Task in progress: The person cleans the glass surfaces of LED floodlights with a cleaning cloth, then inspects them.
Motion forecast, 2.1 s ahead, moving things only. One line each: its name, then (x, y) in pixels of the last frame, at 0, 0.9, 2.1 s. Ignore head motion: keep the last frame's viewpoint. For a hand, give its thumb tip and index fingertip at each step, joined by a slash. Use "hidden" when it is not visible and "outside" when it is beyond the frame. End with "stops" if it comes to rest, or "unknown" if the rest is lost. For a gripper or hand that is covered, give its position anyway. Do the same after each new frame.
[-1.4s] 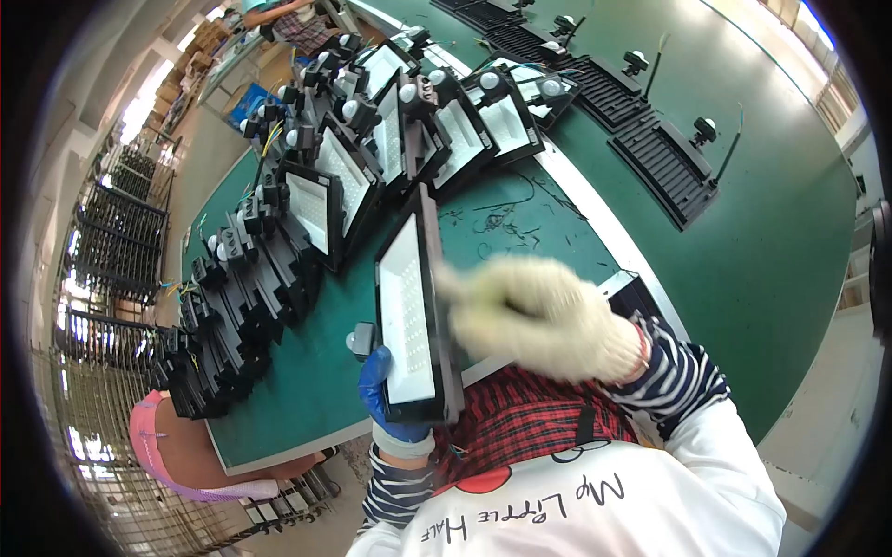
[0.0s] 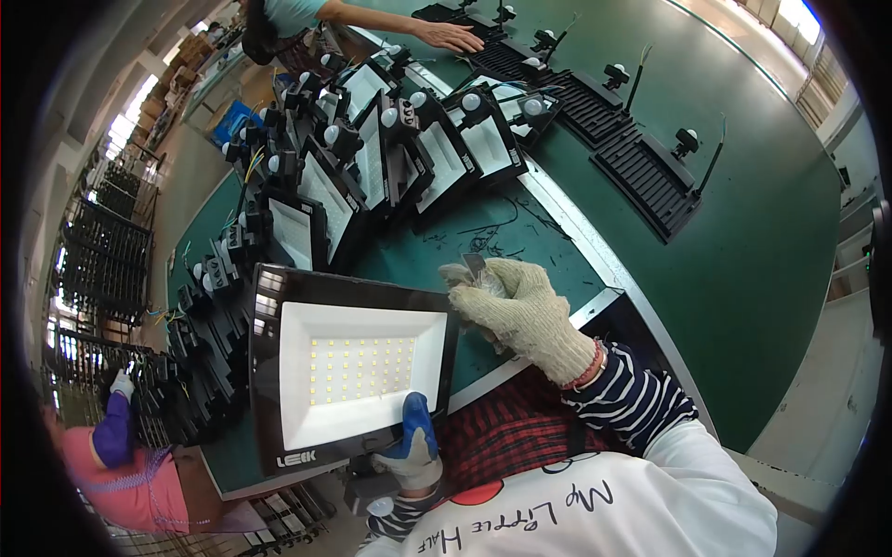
small metal scraper blade: (477, 272) (480, 280) (486, 295)
right hand: (451, 291)/(456, 297) (476, 302)/(478, 271) (490, 317)/(486, 275)

